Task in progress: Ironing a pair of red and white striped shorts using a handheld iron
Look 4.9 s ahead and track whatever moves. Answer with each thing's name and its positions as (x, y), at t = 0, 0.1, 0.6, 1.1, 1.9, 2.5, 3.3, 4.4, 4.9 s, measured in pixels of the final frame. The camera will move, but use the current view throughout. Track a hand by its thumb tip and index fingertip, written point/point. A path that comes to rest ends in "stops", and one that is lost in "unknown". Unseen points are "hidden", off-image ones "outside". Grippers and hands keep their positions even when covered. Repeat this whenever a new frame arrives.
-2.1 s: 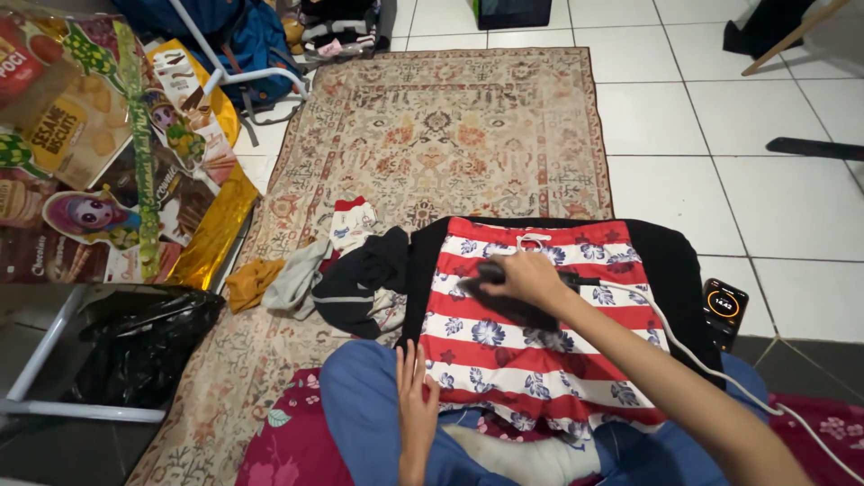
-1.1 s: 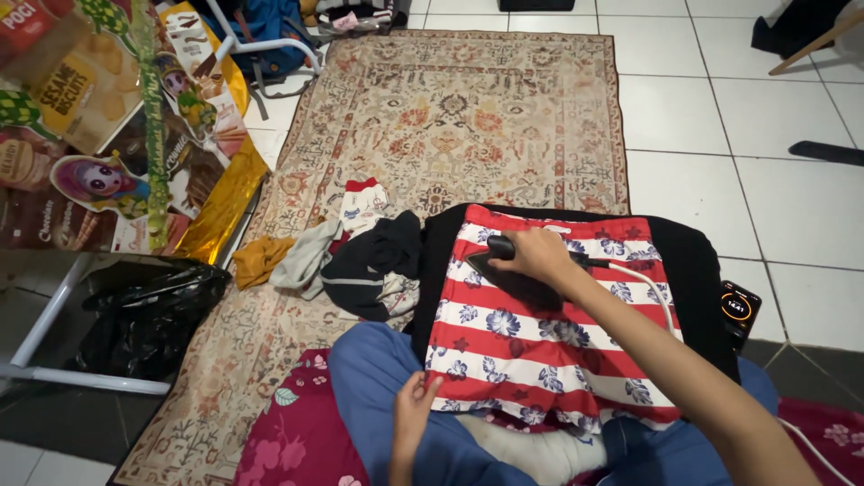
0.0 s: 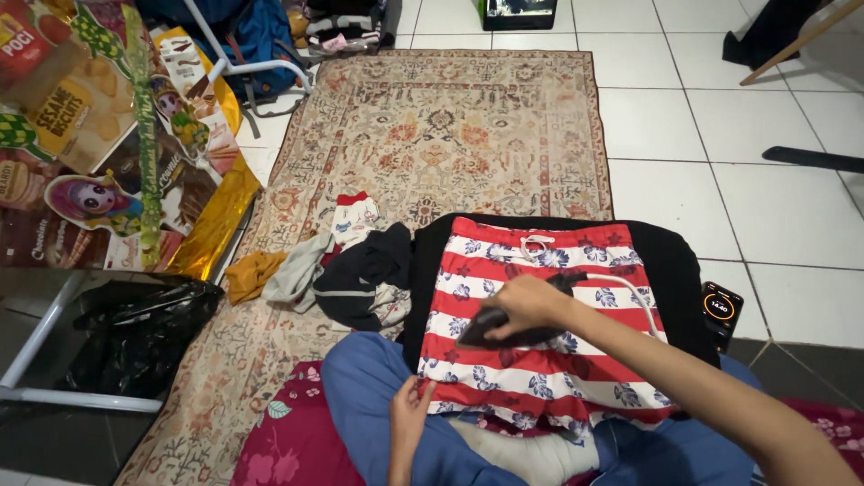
black handheld iron: (516, 321) (515, 322) (519, 286) (553, 276) (586, 296) (591, 335) (594, 349) (611, 331) (601, 346)
left hand: (434, 383)/(431, 381) (435, 382)/(431, 381) (427, 360)/(421, 346) (445, 335)/(445, 308) stops
right hand: (485, 330)/(486, 310) (486, 334)/(490, 312) (488, 287)/(497, 266) (522, 274)/(526, 248) (554, 291)/(567, 269) (564, 325)/(576, 301) (563, 326)/(589, 315) (580, 304)/(606, 293) (572, 323)/(590, 306)

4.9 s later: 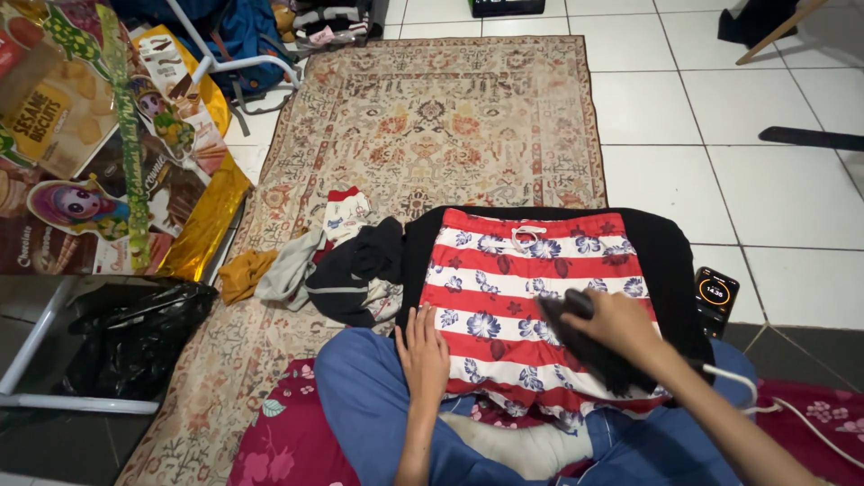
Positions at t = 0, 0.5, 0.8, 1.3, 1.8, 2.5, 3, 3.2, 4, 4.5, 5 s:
black handheld iron: (595, 340) (616, 308) (611, 314) (605, 298) (585, 337) (605, 316) (615, 316) (621, 297) (620, 301) (580, 346) (614, 300)
right hand: (565, 317)/(583, 299) (585, 283)/(609, 269) (572, 306)/(589, 286) (576, 279)/(594, 261) (555, 334)/(565, 307) (570, 301)/(590, 289) (585, 293)/(610, 278) (593, 273)/(623, 270) (592, 272)/(626, 269) (553, 321)/(582, 310) (589, 271)/(620, 272)

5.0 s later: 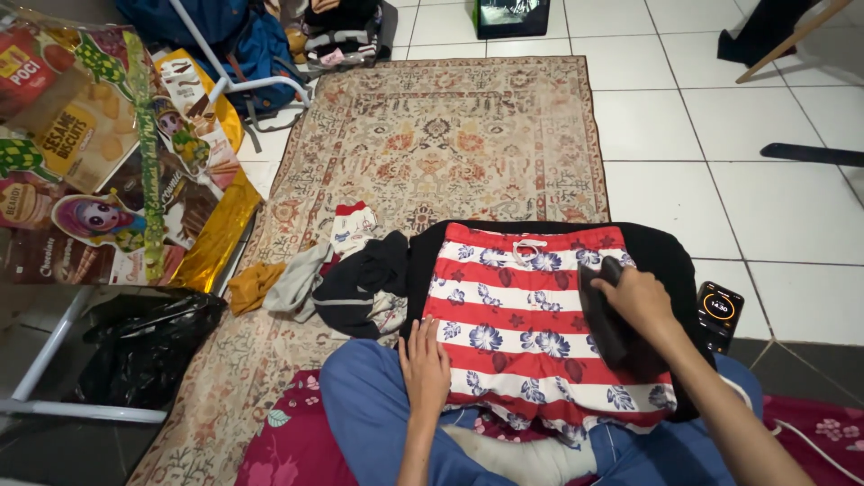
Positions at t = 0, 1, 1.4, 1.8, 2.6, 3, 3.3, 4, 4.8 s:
black handheld iron: (618, 312) (609, 327) (591, 355) (619, 306) (602, 310) (577, 324) (554, 299) (533, 323) (554, 324)
right hand: (592, 283)/(623, 284) (581, 294)/(611, 299) (561, 326)/(589, 315) (592, 279)/(624, 280) (570, 285)/(599, 281) (548, 323)/(558, 302) (523, 299)/(532, 273) (505, 327)/(504, 309) (528, 330)/(529, 310)

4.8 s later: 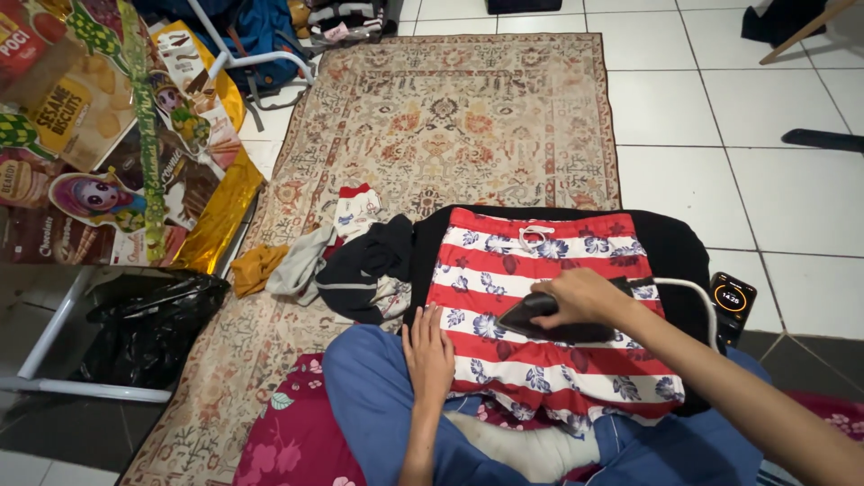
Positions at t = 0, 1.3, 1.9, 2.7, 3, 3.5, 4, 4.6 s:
black handheld iron: (562, 315) (641, 305) (621, 337) (606, 353) (637, 305) (587, 327) (559, 279) (523, 282)
right hand: (535, 320)/(536, 299) (615, 278)/(640, 273) (590, 310)/(615, 299) (579, 331)/(595, 308) (605, 279)/(633, 272) (561, 328)/(575, 307) (528, 274)/(543, 257) (492, 278)/(502, 256)

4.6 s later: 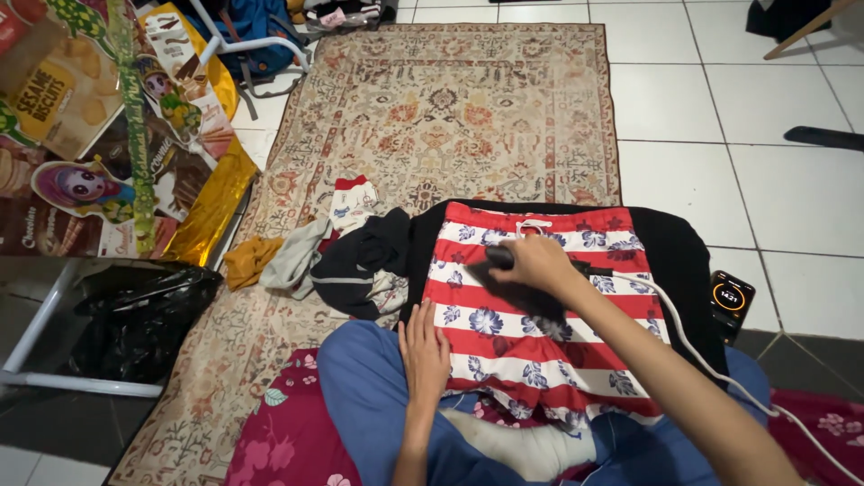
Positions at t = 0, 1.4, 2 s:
black handheld iron: (522, 278) (614, 348) (637, 306)
right hand: (491, 274)/(501, 251) (585, 332)/(598, 306) (607, 283)/(629, 272)

